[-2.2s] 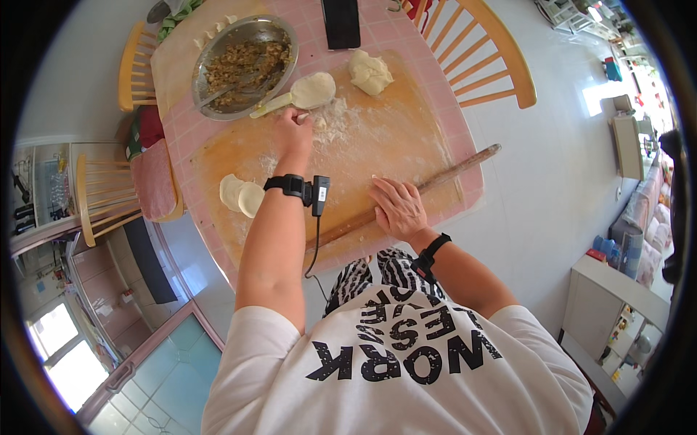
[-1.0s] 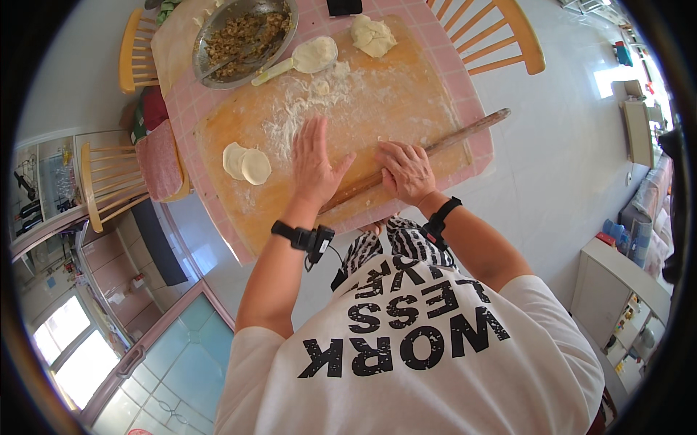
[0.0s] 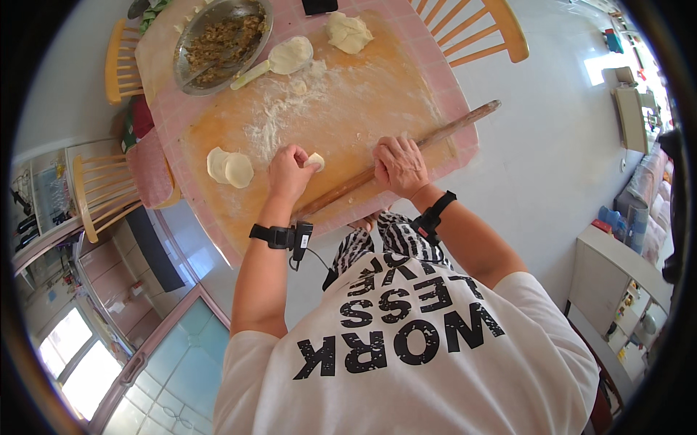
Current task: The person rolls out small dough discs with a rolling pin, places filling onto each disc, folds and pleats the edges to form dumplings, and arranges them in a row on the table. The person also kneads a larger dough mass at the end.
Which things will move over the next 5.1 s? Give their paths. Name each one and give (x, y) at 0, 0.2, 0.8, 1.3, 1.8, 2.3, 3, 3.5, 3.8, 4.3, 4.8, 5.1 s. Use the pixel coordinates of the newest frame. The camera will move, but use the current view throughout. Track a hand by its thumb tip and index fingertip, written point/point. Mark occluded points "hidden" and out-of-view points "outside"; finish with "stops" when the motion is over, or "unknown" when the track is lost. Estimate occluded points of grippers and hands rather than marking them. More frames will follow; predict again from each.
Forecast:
long wooden rolling pin: (399, 162) (417, 161) (393, 142) (385, 135) (396, 156) (392, 155) (398, 159) (388, 155) (394, 161) (388, 152) (369, 135) (386, 158)
small dough piece / dumpling wrapper: (315, 162) (351, 158) (366, 147) (365, 149) (364, 151) (359, 152) (350, 148) (347, 155) (341, 153) (339, 158) (331, 151) (334, 165)
left hand: (314, 165)/(302, 158) (353, 157)/(345, 149) (371, 146)/(364, 145) (363, 135)/(359, 133) (361, 141)/(356, 139) (356, 147)/(353, 146) (348, 143)/(344, 138) (343, 149)/(339, 145) (337, 147)/(333, 143) (333, 152)/(333, 147) (327, 148)/(325, 144) (329, 157)/(327, 155)
right hand: (381, 163)/(377, 156) (400, 162)/(396, 148) (375, 120)/(367, 97) (365, 111)/(356, 86) (373, 134)/(366, 111) (372, 137)/(364, 109) (367, 149)/(360, 122) (361, 138)/(355, 113) (359, 151)/(351, 125) (355, 141)/(348, 113) (335, 123)/(329, 95) (348, 153)/(343, 125)

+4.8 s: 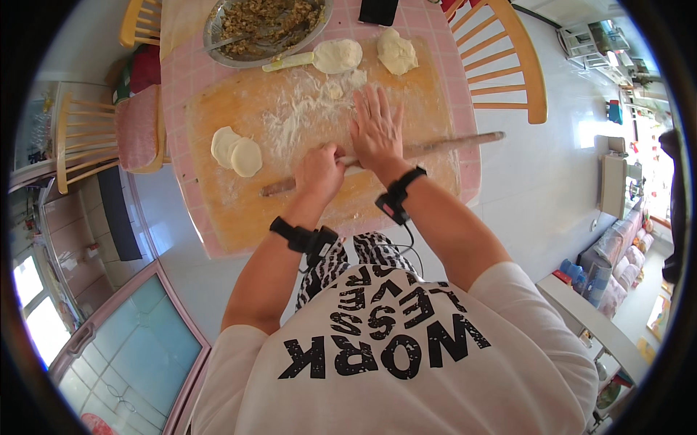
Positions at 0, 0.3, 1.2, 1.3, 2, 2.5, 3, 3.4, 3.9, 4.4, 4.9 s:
long wooden rolling pin: (386, 156) (396, 182) (388, 194) (389, 190) (405, 184) (407, 185) (412, 183) (405, 183) (431, 182) (422, 167) (415, 159)
small dough piece / dumpling wrapper: (347, 162) (346, 177) (273, 164) (247, 158) stops
small dough piece / dumpling wrapper: (333, 91) (333, 91) (333, 91) (333, 91) (346, 134) (333, 172) (334, 172) (334, 171) (379, 179) (376, 170) hidden
left hand: (340, 157)/(338, 153) (338, 166)/(336, 163) (260, 160)/(260, 156) (231, 150)/(226, 145) (346, 140)/(341, 132) (329, 162)/(326, 147) (375, 168)/(383, 137) (344, 144)/(336, 135) (380, 178)/(374, 169) (378, 170)/(371, 166) (370, 160)/(367, 156)
right hand: (354, 135)/(358, 107) (361, 167)/(363, 139) (371, 207)/(367, 183) (369, 198)/(365, 174) (362, 196)/(359, 177) (364, 196)/(357, 178) (368, 196)/(369, 190) (369, 192)/(371, 189) (405, 176)/(404, 159) (393, 153)/(392, 126) (383, 136)/(382, 110)

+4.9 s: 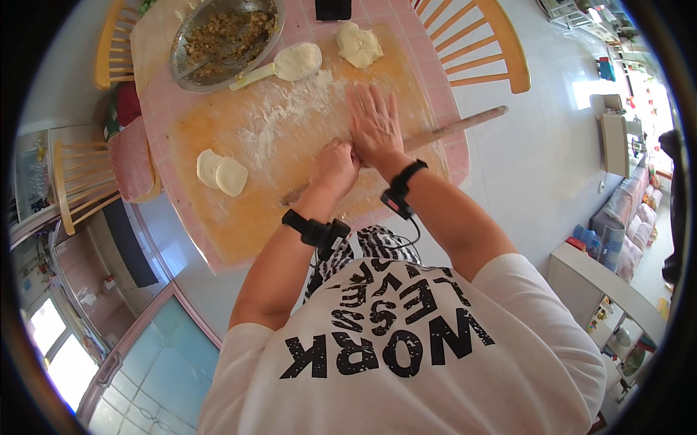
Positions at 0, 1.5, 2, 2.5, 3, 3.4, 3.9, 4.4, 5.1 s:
long wooden rolling pin: (396, 149) (384, 150) (387, 158) (395, 178) (391, 175) (390, 177) (377, 158) (371, 152) (379, 180)
small dough piece / dumpling wrapper: hidden hidden hidden (332, 173) (328, 178) (324, 181) (315, 169) (315, 162) (312, 175)
left hand: (352, 157)/(349, 154) (340, 161)/(336, 159) (334, 159)/(331, 156) (327, 160)/(327, 159) (321, 167)/(318, 162) (317, 169)/(315, 166) (315, 167)/(312, 162) (314, 162)/(312, 159) (303, 171)/(303, 165)
right hand: (360, 131)/(355, 105) (346, 134)/(344, 107) (346, 143)/(343, 117) (349, 164)/(345, 137) (345, 169)/(340, 142) (344, 173)/(340, 145) (331, 148)/(329, 120) (325, 140)/(321, 112) (330, 182)/(327, 148)

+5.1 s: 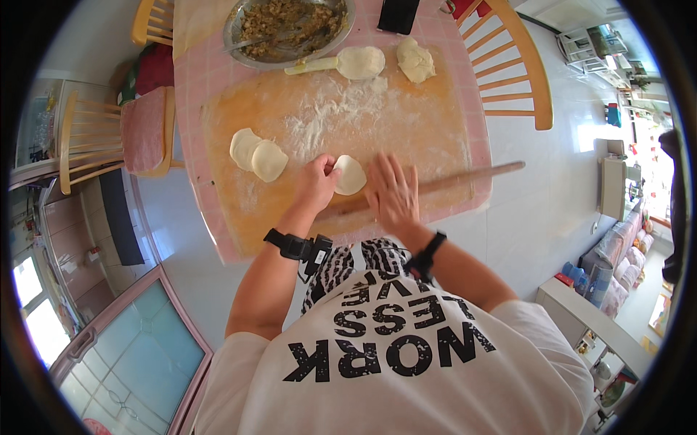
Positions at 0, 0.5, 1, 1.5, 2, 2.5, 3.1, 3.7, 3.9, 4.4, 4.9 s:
long wooden rolling pin: (416, 189) (414, 194) (396, 142) (376, 134) (367, 135) stops
small dough piece / dumpling wrapper: (348, 175) (334, 182) (261, 234) (196, 274) (141, 285) (118, 213) (146, 98) (188, 19) (192, 17) outside outside
flat metal filling spatula: (248, 42) (248, 42) (248, 42) (248, 42) (248, 42) (248, 42) (248, 42) (248, 42) (255, 46) (282, 27) (268, 28)
left hand: (339, 170)/(338, 164) (323, 168)/(327, 167) (257, 233)/(250, 216) (194, 275)/(187, 264) (136, 285)/(136, 275) (115, 213)/(118, 200) (145, 91)/(156, 82) (191, 13)/(203, 11) (195, 9)/(207, 10) outside outside
right hand: (365, 185)/(369, 151) (381, 217)/(378, 193) (365, 136)/(356, 120) (342, 122)/(336, 116) (320, 165)/(319, 152) (286, 199)/(290, 187) (256, 262)/(263, 254) (228, 68)/(242, 70) (249, 58)/(268, 62) (278, 42)/(286, 45) (266, 35)/(276, 36)

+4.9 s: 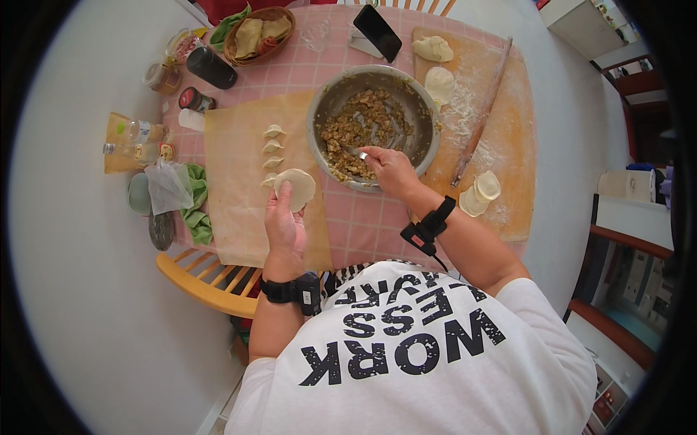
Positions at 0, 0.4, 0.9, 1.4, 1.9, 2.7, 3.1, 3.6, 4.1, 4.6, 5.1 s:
small dough piece / dumpling wrapper: (294, 189) (285, 174) (328, 141) (311, 151) (287, 168) (309, 171) (294, 178) (323, 179) (318, 189) (339, 198) (322, 207)
flat metal filling spatula: (360, 154) (350, 156) (341, 149) (336, 156) (346, 154) (325, 174) (360, 173) (377, 181) stops
left hand: (283, 185)/(284, 176) (269, 171)/(275, 158) (305, 140)/(320, 127) (289, 153)/(304, 140) (265, 168)/(277, 157) (292, 166)/(305, 158) (274, 177)/(287, 165) (303, 183)/(321, 167) (326, 194)/(327, 175) (316, 203)/(322, 189) (328, 207)/(312, 193)
right hand: (366, 159)/(361, 153) (372, 159)/(361, 156) (380, 179)/(355, 157) (374, 178)/(353, 159) (368, 164)/(362, 154) (356, 191)/(341, 173) (383, 186)/(366, 167) (336, 205)/(327, 199) (334, 187)/(336, 183) (322, 210)/(316, 185) (327, 201)/(320, 191)

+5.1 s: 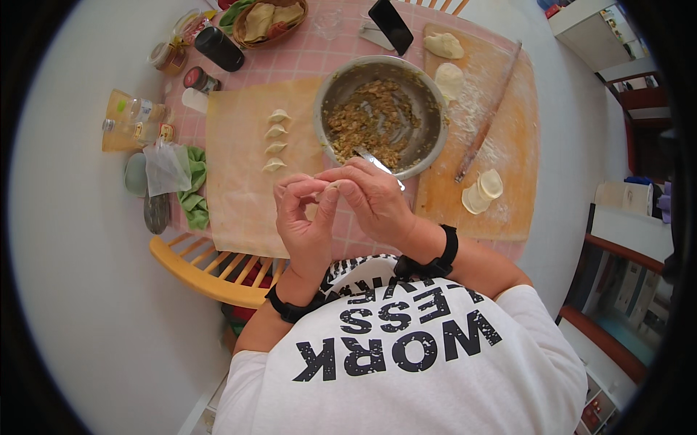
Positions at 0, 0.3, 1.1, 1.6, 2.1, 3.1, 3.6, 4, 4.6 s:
small dough piece / dumpling wrapper: (490, 183) (490, 183) (490, 183) (490, 183) (487, 183) (488, 181) (343, 192) (310, 186) (300, 179)
small dough piece / dumpling wrapper: (330, 190) (342, 203) (335, 204) (274, 182) stops
flat metal filling spatula: (378, 166) (378, 166) (378, 166) (378, 166) (378, 166) (378, 166) (378, 166) (384, 148) (387, 147)
left hand: (335, 191)/(319, 176) (327, 181)/(348, 166) (345, 208)/(348, 183) (279, 184)/(273, 174) (272, 186)/(270, 177) (334, 184)/(337, 170) (337, 178)/(343, 167) (307, 174)/(303, 169) (304, 174)/(298, 162)
right hand: (335, 184)/(327, 175) (341, 175)/(320, 194) (339, 195)/(322, 170) (447, 179)/(446, 159) (494, 182)/(492, 172) (494, 178)/(492, 177) (389, 195)/(394, 176) (392, 158)/(392, 151) (400, 157)/(395, 154)

